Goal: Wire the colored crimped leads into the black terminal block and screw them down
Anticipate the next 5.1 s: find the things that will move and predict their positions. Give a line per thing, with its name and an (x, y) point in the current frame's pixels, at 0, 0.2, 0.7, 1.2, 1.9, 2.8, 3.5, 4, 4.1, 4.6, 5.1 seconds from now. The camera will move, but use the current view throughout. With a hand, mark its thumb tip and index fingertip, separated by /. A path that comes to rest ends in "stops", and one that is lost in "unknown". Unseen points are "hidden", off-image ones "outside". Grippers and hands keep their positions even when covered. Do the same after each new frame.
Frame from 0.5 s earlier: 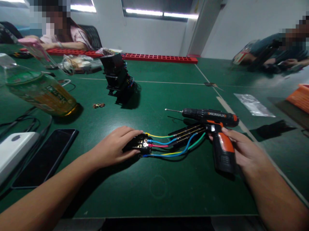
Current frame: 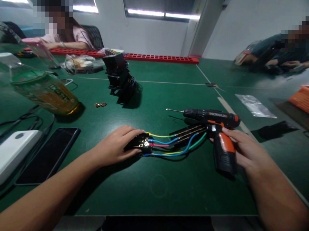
left hand: (139, 149)/(144, 134) (139, 148)/(144, 134) (138, 149)/(144, 134) (138, 149)/(143, 134) (138, 150)/(143, 135) (138, 150)/(143, 134) (137, 150)/(143, 134) (137, 151)/(143, 134) (137, 152)/(143, 134) (137, 158)/(144, 129) (125, 158)/(143, 126)
right hand: (219, 132)/(218, 129) (219, 132)/(219, 129) (241, 122)/(244, 119) (236, 87)/(243, 77) (148, 128)/(149, 115) (142, 145)/(143, 134) (151, 140)/(151, 137) (152, 139)/(151, 136) (152, 139)/(151, 136) (152, 141)/(151, 135) (153, 142)/(150, 135)

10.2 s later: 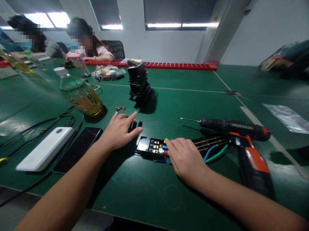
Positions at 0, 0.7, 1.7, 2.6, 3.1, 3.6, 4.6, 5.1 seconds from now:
small brass terminal screw: hidden hidden hidden hidden (139, 131) (137, 128) (132, 118) (131, 121)
left hand: (142, 127)/(136, 113) (139, 129)/(138, 127) (136, 125)/(140, 125) (138, 130)/(139, 132) (140, 130)/(139, 132) (138, 129)/(138, 128) (132, 120)/(136, 116) (132, 121)/(133, 118)

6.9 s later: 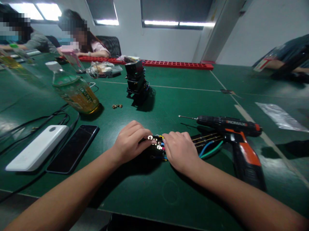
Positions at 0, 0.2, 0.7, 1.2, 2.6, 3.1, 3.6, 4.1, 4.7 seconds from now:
small brass terminal screw: (150, 137) (150, 137) (150, 135) (152, 135) (155, 134) (157, 135) stops

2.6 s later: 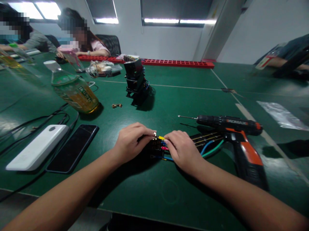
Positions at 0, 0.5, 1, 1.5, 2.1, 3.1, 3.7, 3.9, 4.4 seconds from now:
left hand: (153, 135)/(154, 135) (155, 137)/(155, 137) (154, 137)/(156, 137) (154, 137)/(156, 137) (155, 138)/(157, 138) (154, 137)/(156, 136) (146, 132)/(147, 127) (144, 130)/(144, 125) (146, 146)/(147, 139)

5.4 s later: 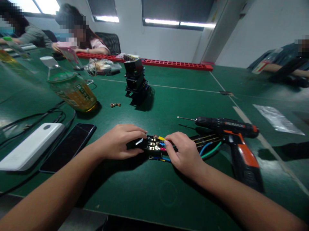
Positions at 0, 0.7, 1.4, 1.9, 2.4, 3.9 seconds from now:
left hand: (142, 148)/(147, 140) (142, 148)/(145, 143) (143, 149)/(150, 140) (143, 150)/(151, 140) (144, 150)/(151, 141) (143, 149)/(153, 143)

